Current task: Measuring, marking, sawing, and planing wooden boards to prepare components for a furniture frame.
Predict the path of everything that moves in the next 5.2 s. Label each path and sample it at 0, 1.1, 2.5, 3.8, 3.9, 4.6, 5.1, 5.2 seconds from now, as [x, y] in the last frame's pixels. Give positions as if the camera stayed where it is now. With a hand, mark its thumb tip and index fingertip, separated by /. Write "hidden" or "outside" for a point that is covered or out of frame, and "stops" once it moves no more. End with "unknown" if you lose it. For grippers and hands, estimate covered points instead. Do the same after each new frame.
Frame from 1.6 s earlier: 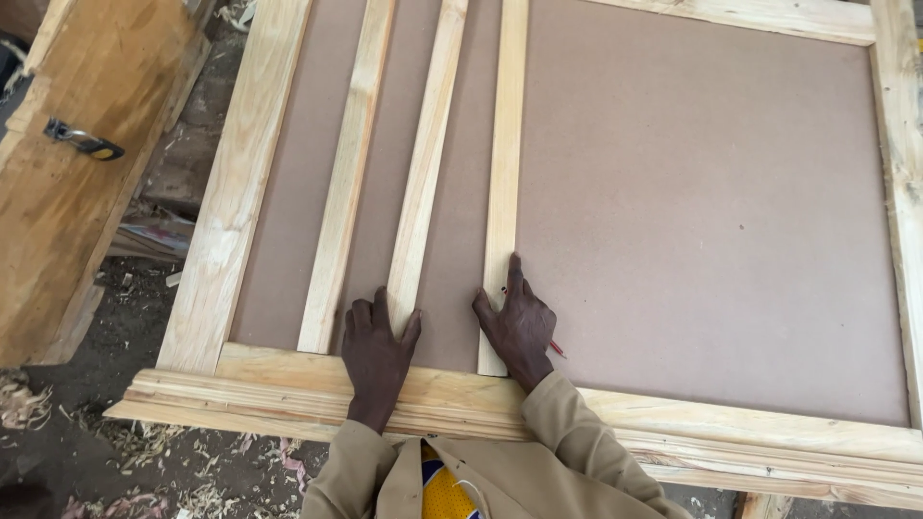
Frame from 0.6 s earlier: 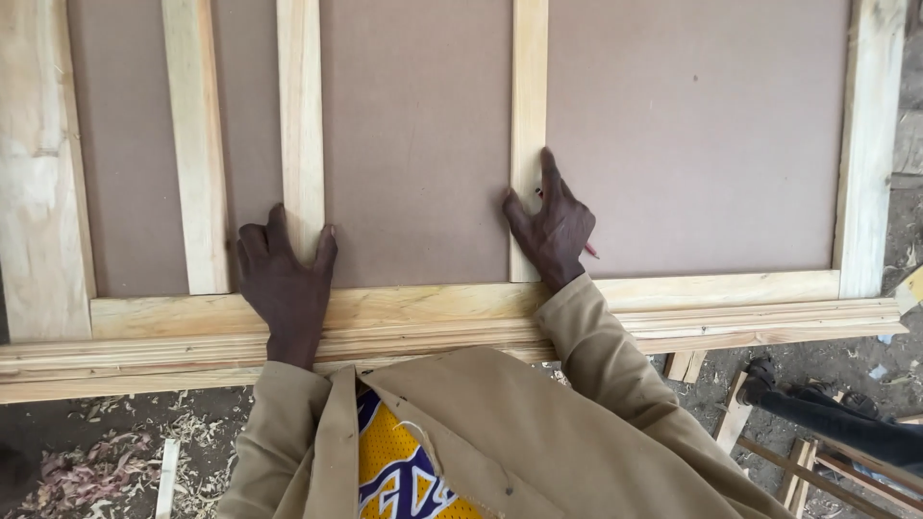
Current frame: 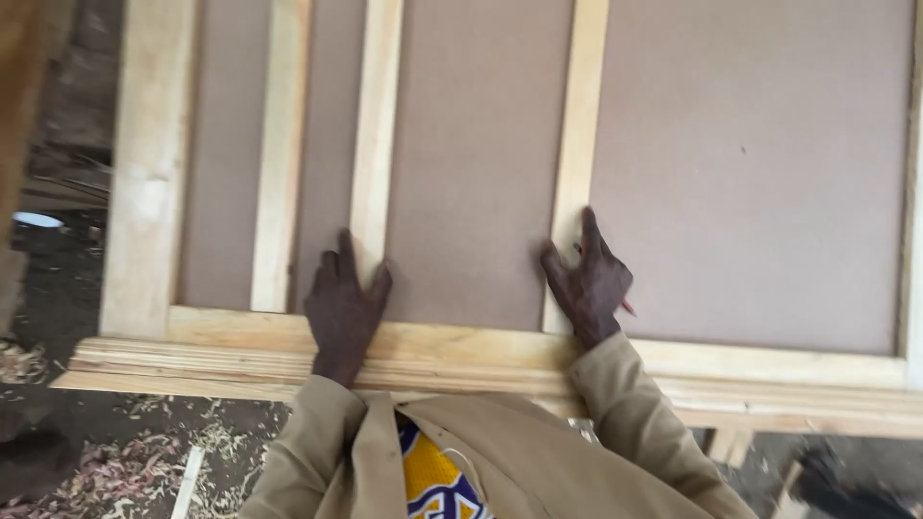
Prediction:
yellowish wooden slat: [578, 123] [440, 101] [440, 119] [436, 126] [436, 131] [426, 123] stops
pale wooden slat: [375, 123] [387, 103] [393, 117] [393, 101] [390, 104] [387, 95] [387, 83] [384, 82]
red pencil: [617, 297] [520, 278] [522, 279] [514, 284] [513, 287] stops
left hand: [385, 265]/[343, 234] [383, 263]/[344, 235] [388, 275]/[343, 241] [382, 290]/[340, 263] [381, 288]/[339, 262] [374, 287]/[336, 265] stops
right hand: [547, 248]/[585, 211] [449, 243]/[477, 200] [446, 241]/[484, 202] [435, 258]/[475, 213] [434, 257]/[474, 212] [433, 260]/[468, 216] stops

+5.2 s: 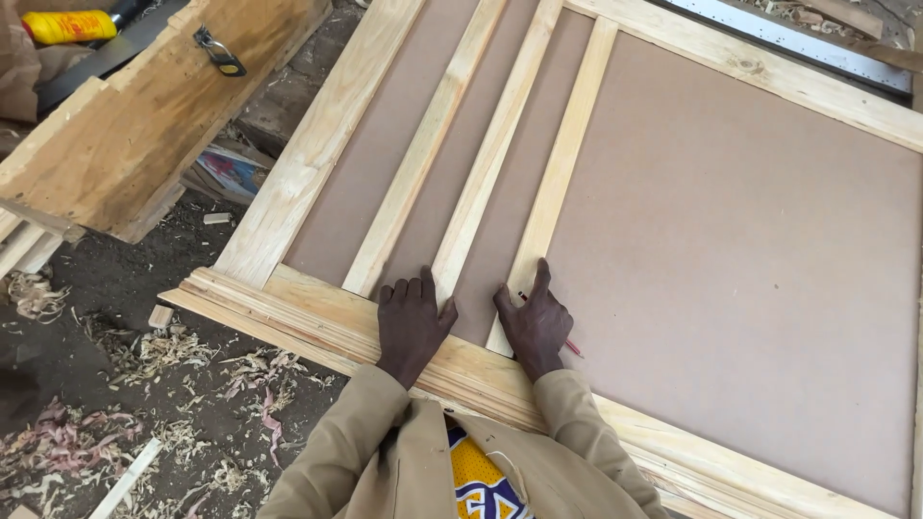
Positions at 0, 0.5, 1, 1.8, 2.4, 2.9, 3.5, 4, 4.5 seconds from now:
yellowish wooden slat: [555, 173] [561, 173] [550, 179] [545, 185] [560, 184] [551, 191] [446, 373] hidden hidden
pale wooden slat: [493, 153] [487, 157] [475, 173] [481, 168] [481, 168] [481, 168] [481, 168] hidden hidden
red pencil: [561, 337] [560, 332] [562, 338] [562, 341] [565, 341] [559, 349] outside outside outside
left hand: [450, 296]/[426, 271] [449, 297]/[423, 271] [445, 311]/[419, 279] [401, 323]/[412, 322] [409, 341]/[425, 325] [435, 417]/[428, 385] outside outside outside
right hand: [503, 292]/[539, 267] [498, 292]/[537, 267] [503, 285]/[539, 264] [503, 288]/[535, 266] [507, 300]/[533, 272] [510, 302]/[532, 277] outside outside outside

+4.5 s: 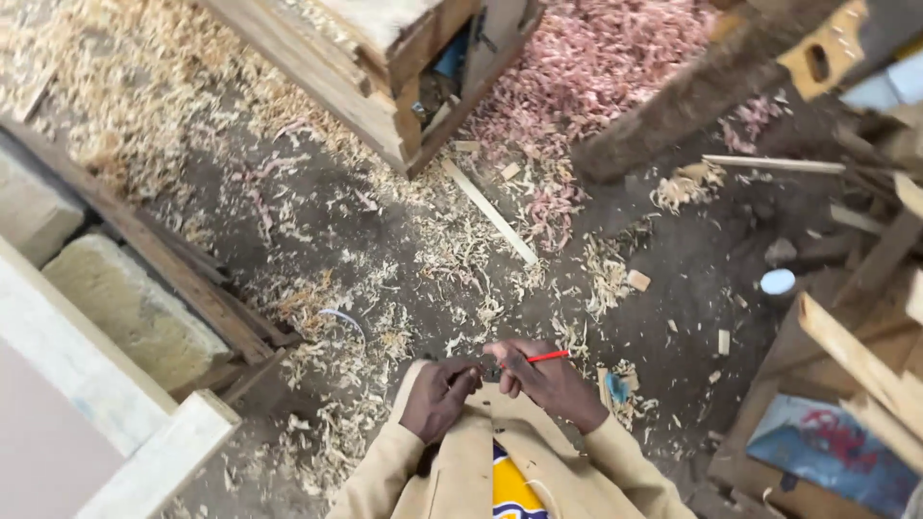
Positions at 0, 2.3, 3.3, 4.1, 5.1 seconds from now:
red pencil: [537, 359] [540, 196] [401, 10] outside outside
pale wooden slat with a knot: [487, 211] [520, 196] outside outside outside
left hand: [474, 370]/[484, 382] [448, 28]/outside outside outside outside
right hand: [502, 351]/[482, 355] [539, 167]/[540, 182] outside outside outside

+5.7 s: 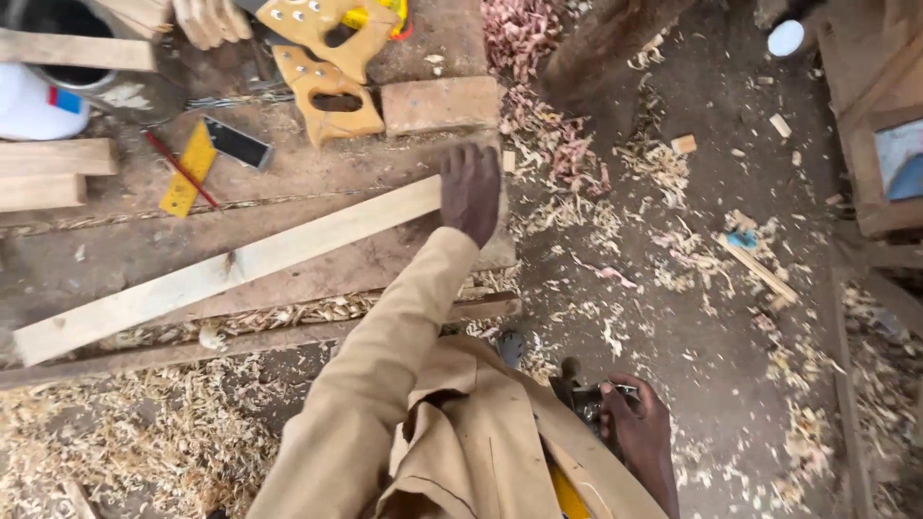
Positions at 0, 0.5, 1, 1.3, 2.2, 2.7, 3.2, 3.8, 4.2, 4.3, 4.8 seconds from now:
pale wooden slat with a knot: [238, 267] [233, 269] [291, 191] [303, 189] [299, 169] [298, 167] [307, 152] [299, 164] [306, 165] [313, 175] [303, 164]
metal hand plane: [584, 404] [595, 409] [585, 398] [609, 344] [539, 169] [524, 128] [537, 116] [524, 122] [527, 139] [537, 148] [540, 152]
left hand: [485, 179]/[486, 159] [364, 212]/[330, 187] [440, 182]/[415, 155] [440, 175]/[408, 147] [456, 167]/[405, 129] [461, 157]/[407, 132] [458, 160]/[406, 133] [409, 133]/[407, 124] [447, 139]/[410, 128] [441, 141]/[411, 129] [464, 155]/[405, 135]
right hand: [606, 389]/[607, 379] [606, 383]/[633, 363] [605, 380]/[590, 394] [637, 335]/[612, 340] [614, 214]/[580, 231] [603, 165]/[568, 183] [608, 174]/[573, 177] [611, 161]/[575, 176] [617, 183]/[582, 217] [620, 187]/[583, 218] [625, 197]/[586, 218]

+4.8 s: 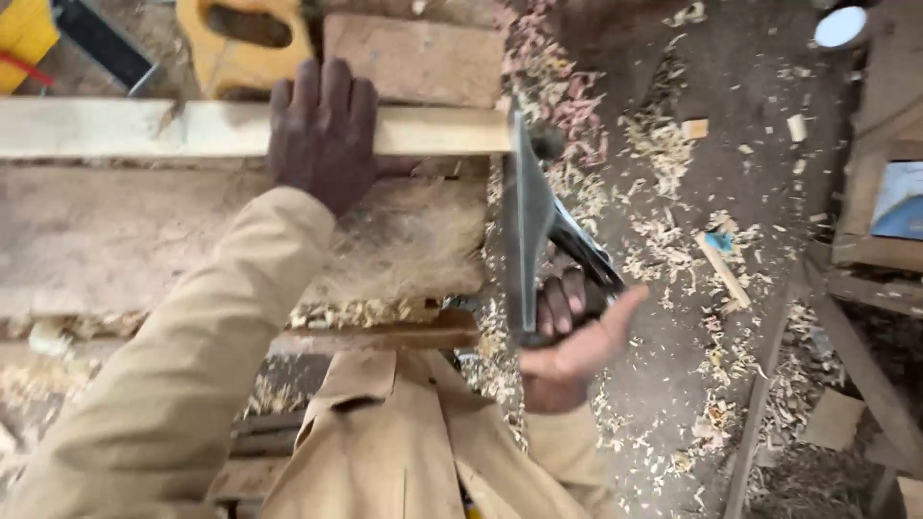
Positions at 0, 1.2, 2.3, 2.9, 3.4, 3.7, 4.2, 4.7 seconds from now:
pale wooden slat with a knot: [173, 128] [209, 154] [172, 118] [177, 124] [206, 177] [192, 176] [189, 140] [184, 133]
metal hand plane: [541, 223] [553, 316] [551, 146] [544, 211] [527, 327] [562, 271] [554, 243] [553, 198]
left hand: [435, 147]/[352, 99] [442, 173]/[423, 102] [432, 157]/[414, 74] [445, 159]/[458, 79] [500, 191]/[504, 139] [395, 177]/[343, 128] [382, 121]/[365, 120] [387, 136]/[352, 104]
right hand: [638, 273]/[579, 290] [636, 352]/[585, 311] [653, 196]/[603, 190] [639, 259]/[589, 248] [605, 342]/[563, 357] [642, 317]/[597, 306] [647, 301]/[589, 320] [600, 221]/[534, 270]

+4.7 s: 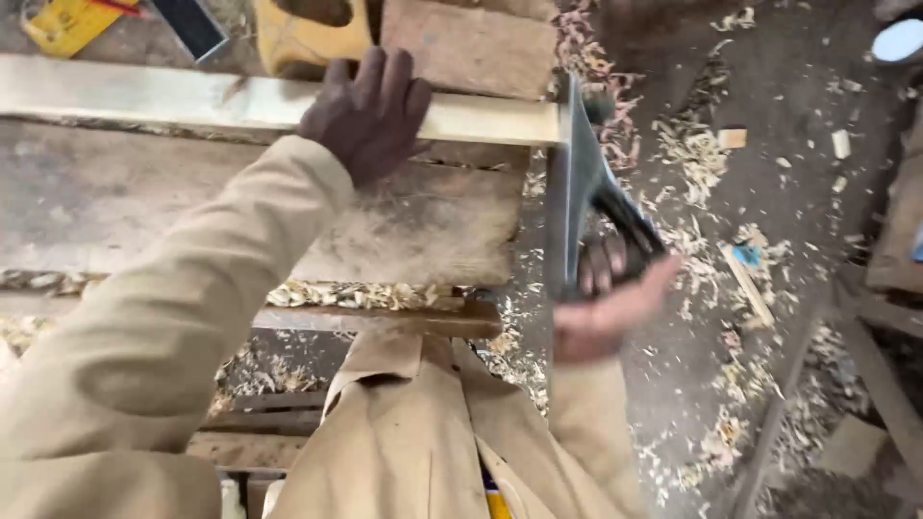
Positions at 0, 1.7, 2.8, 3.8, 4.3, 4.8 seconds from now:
red pencil: [108, 4] [108, 4] hidden [85, 485] outside outside
pale wooden slat with a knot: [234, 99] outside outside outside outside outside
metal hand plane: [587, 187] [315, 307] hidden hidden hidden hidden
left hand: [426, 116]/[396, 82] [90, 269]/[132, 223] outside outside outside outside
right hand: [633, 214]/[563, 258] [339, 349]/[365, 282] outside outside outside outside

